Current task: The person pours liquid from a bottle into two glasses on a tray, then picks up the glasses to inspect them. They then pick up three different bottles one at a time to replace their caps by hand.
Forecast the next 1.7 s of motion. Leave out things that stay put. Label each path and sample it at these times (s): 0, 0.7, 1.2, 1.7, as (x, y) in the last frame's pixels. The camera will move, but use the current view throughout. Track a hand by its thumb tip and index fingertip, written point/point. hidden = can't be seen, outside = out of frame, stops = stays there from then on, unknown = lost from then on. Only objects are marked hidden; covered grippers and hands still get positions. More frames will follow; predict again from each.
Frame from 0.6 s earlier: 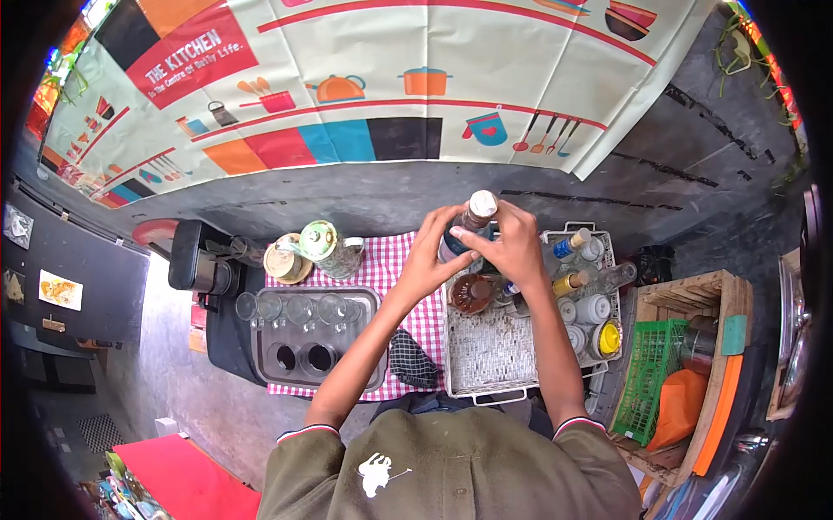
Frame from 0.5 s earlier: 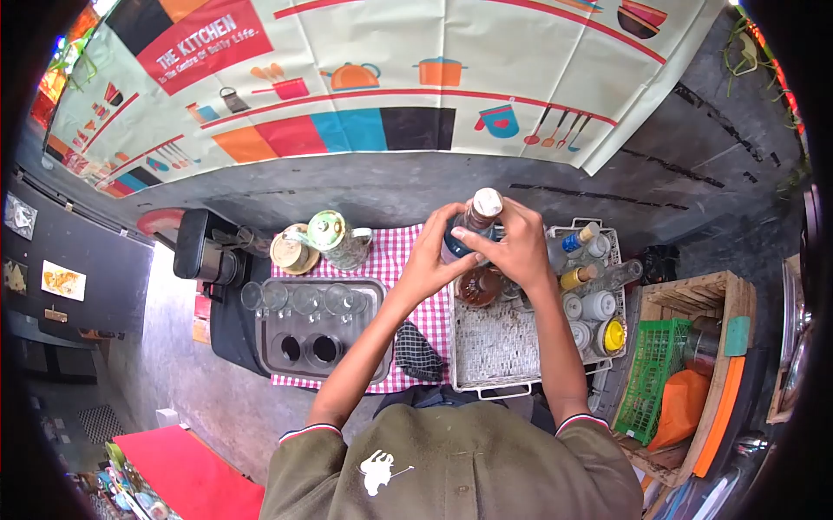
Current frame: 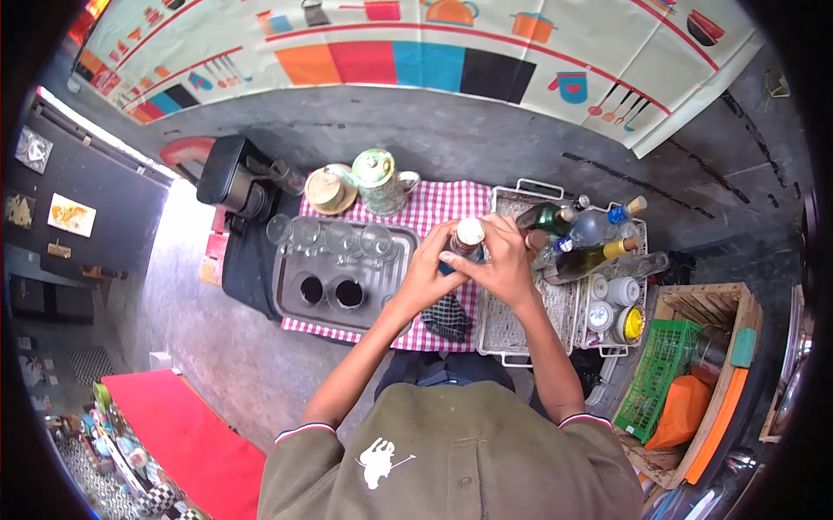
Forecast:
glass bottle with white cap and blue label: (462, 247) (446, 343) (431, 364) (423, 365)
left hand: (467, 272)/(463, 227) (456, 336)/(445, 319) (452, 355)/(440, 342) (443, 358)/(431, 348)
right hand: (446, 259)/(464, 229) (424, 367)/(435, 332) (426, 392)/(430, 352) (413, 367)/(431, 351)

